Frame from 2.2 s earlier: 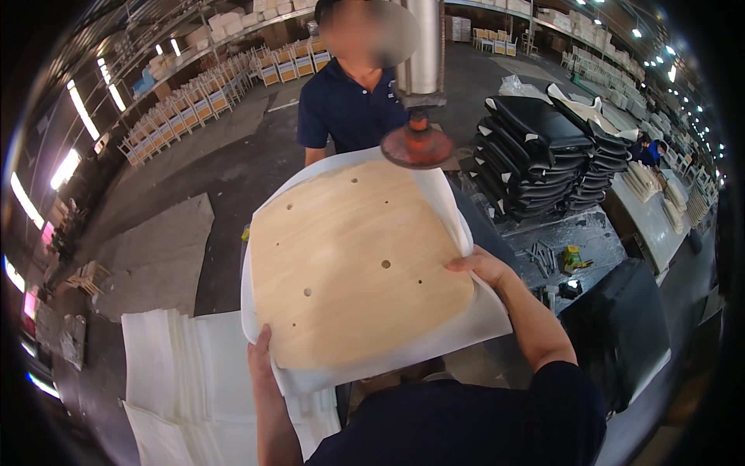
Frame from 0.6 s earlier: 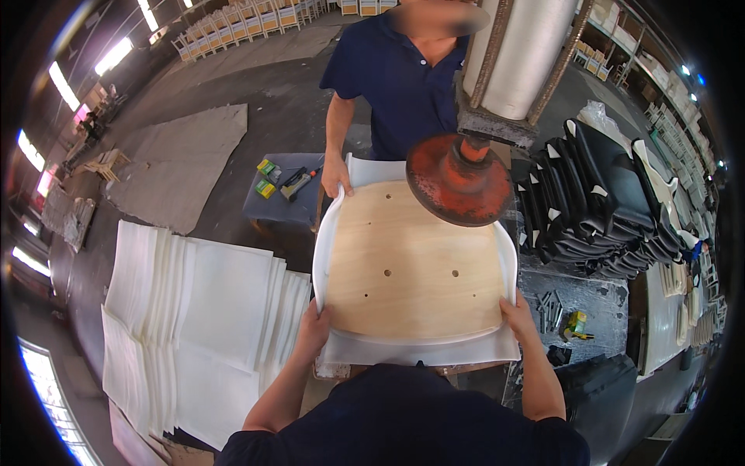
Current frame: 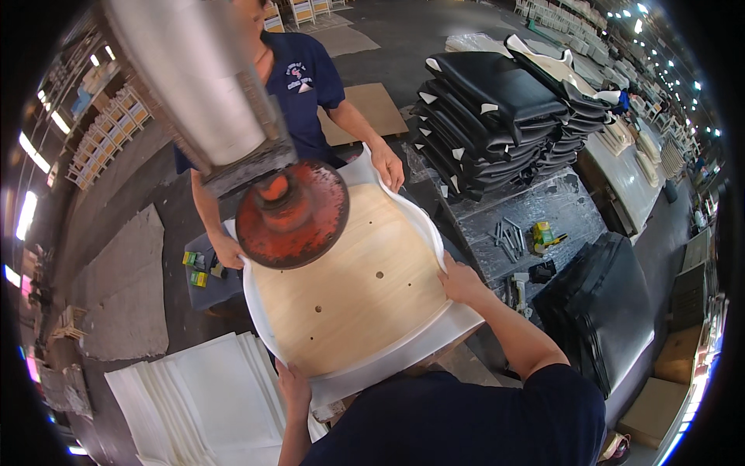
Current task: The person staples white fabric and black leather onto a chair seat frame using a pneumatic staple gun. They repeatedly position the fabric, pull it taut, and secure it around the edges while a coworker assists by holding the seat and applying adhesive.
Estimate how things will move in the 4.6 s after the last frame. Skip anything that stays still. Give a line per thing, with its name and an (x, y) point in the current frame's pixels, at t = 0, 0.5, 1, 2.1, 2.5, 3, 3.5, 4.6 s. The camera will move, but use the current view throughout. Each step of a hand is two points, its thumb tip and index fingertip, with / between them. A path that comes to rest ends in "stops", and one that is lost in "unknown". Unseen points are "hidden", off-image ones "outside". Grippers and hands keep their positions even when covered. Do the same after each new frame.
black leather cover: hidden hidden hidden hidden hidden (425, 350) (429, 339) (382, 359)
left hand: (289, 362)/(277, 351) (292, 361)/(279, 352) (293, 356)/(279, 351) (277, 350)/(281, 364) (273, 352)/(281, 366) (288, 355)/(289, 370) (291, 360)/(289, 375) (317, 318)/(304, 299)
right hand: (436, 273)/(445, 251) (438, 272)/(441, 256) (441, 270)/(446, 253) (448, 261)/(449, 253) (449, 263)/(452, 256) (438, 262)/(456, 264) (436, 245)/(454, 267) (376, 273)/(375, 251)

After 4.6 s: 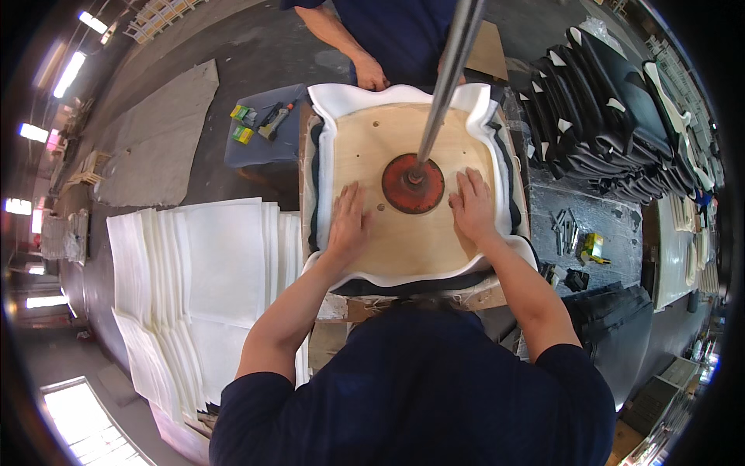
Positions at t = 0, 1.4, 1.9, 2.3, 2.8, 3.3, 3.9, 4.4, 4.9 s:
black leather cover: (413, 285) (413, 285) (418, 277) (414, 280) (417, 285) (416, 288) (424, 281) (443, 285) (443, 285)
left hand: (372, 212)/(367, 187) (358, 297)/(366, 305) (347, 272)/(360, 287) (345, 279)/(355, 286) (352, 268)/(368, 282) (346, 267)/(353, 288) (355, 254)/(368, 276) (339, 261)/(353, 272) (440, 303)/(435, 299)
right hand: (452, 194)/(460, 172) (512, 267)/(503, 269) (482, 258)/(474, 277) (473, 264)/(460, 282) (473, 255)/(458, 287) (473, 263)/(459, 290) (481, 254)/(470, 280) (487, 277)/(471, 295) (544, 290)/(547, 289)

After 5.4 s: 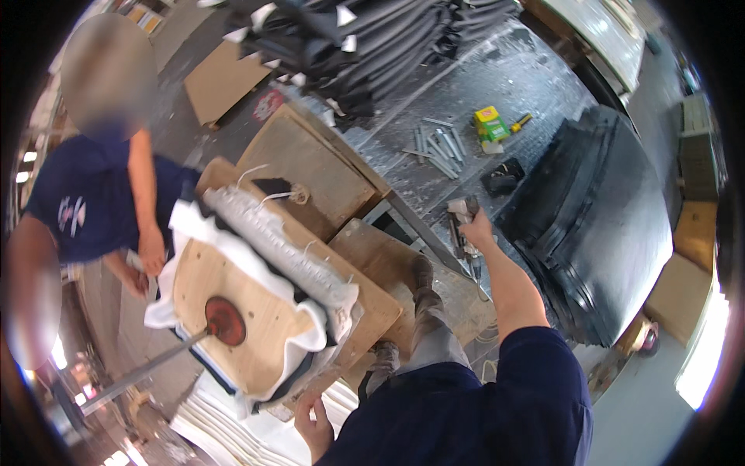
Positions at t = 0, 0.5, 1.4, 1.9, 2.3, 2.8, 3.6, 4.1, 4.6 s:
wooden seat board with white padding: (233, 317) (238, 314) (244, 302) (247, 299) (248, 299) (247, 296) (234, 317) (238, 310) (240, 307)
black leather cover: (303, 373) (312, 349) (315, 331) (312, 327) (311, 322) (312, 322) (289, 358) (292, 362) (287, 366)
gray pneumatic staple gun: (464, 227) (451, 335) (341, 366) (319, 339) (314, 332) (308, 330) (306, 327) (305, 328) (305, 346)
left hand: (316, 400)/(316, 396) (319, 371)/(303, 359) (305, 335)/(300, 333) (308, 329)/(305, 324) (310, 327)/(306, 322) (305, 323)/(307, 321) (294, 386)/(284, 382) (283, 387)/(274, 384) (274, 368)/(272, 370)
right hand: (461, 224)/(473, 209) (442, 320)/(447, 303) (333, 371)/(340, 347) (311, 340)/(329, 337) (307, 332)/(322, 331) (302, 333)/(319, 329) (298, 332)/(314, 324) (298, 332)/(315, 324) (299, 348)/(312, 337)

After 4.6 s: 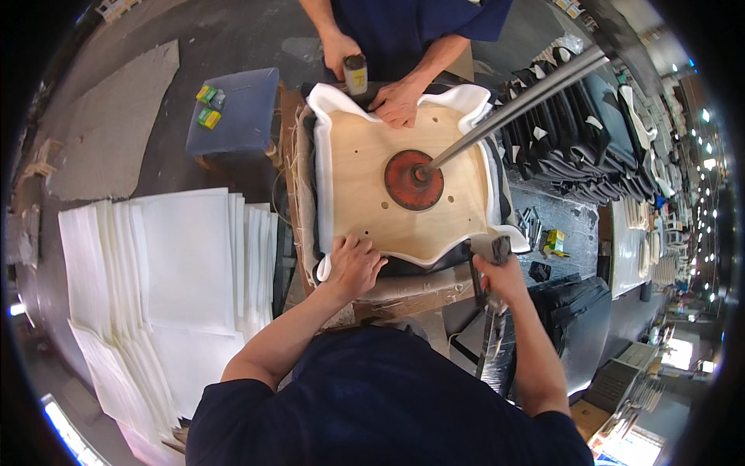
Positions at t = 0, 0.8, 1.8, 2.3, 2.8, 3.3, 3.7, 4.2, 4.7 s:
black leather cover: (410, 268) (389, 272) (392, 270) (396, 267) (444, 257) (453, 250) stops
gray pneumatic staple gun: (489, 259) (418, 281) (414, 280) (432, 283) (486, 301) (487, 266) (485, 253) stops
left hand: (384, 262)/(374, 261) (383, 269)/(376, 266) (390, 259)/(382, 263) (383, 254)/(375, 258) (419, 262)/(418, 254) (449, 255)/(443, 247) stops
right hand: (471, 258)/(477, 259) (401, 279)/(404, 286) (395, 278)/(402, 281) (414, 280)/(419, 278) (476, 301)/(478, 290) (473, 267)/(474, 265) (471, 256)/(475, 261) (469, 253)/(477, 258) (465, 257)/(473, 260)

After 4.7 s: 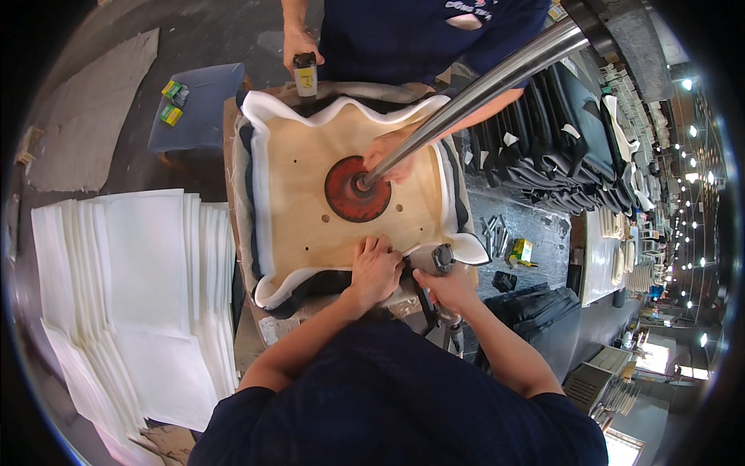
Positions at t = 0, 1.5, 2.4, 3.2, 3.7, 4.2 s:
black leather cover: (405, 264) (402, 266) (399, 266) (397, 269) (393, 276) (389, 276)
gray pneumatic staple gun: (434, 268) (430, 277) (432, 266) (426, 274) (417, 276) (417, 283)
left hand: (403, 266)/(397, 263) (396, 269)/(391, 264) (393, 275)/(384, 270) (388, 273)/(381, 270) (388, 273)/(381, 272) (382, 274)/(373, 273)
right hand: (413, 273)/(424, 276) (412, 280)/(418, 284) (412, 273)/(422, 273) (406, 281)/(416, 276) (398, 283)/(409, 275) (398, 290)/(406, 283)

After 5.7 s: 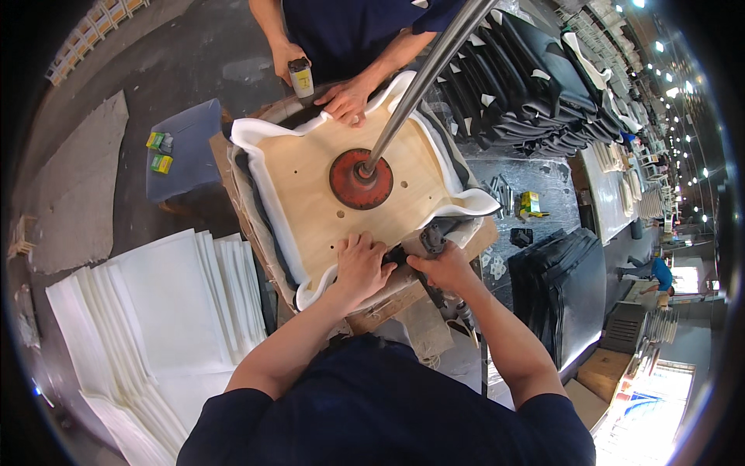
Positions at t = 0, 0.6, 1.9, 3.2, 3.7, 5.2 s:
black leather cover: (393, 255) (396, 259) (393, 261) (388, 265) (388, 267) (367, 270)
gray pneumatic staple gun: (427, 247) (424, 262) (421, 266) (414, 265) (411, 269) (401, 269)
left hand: (391, 263)/(383, 254) (391, 259)/(385, 258) (388, 261)/(382, 257) (381, 261)/(379, 257) (380, 257)/(381, 255) (356, 269)/(359, 254)
right hand: (408, 258)/(419, 256) (407, 271)/(414, 261) (406, 274)/(411, 252) (395, 272)/(406, 271) (393, 278)/(403, 269) (379, 281)/(392, 274)

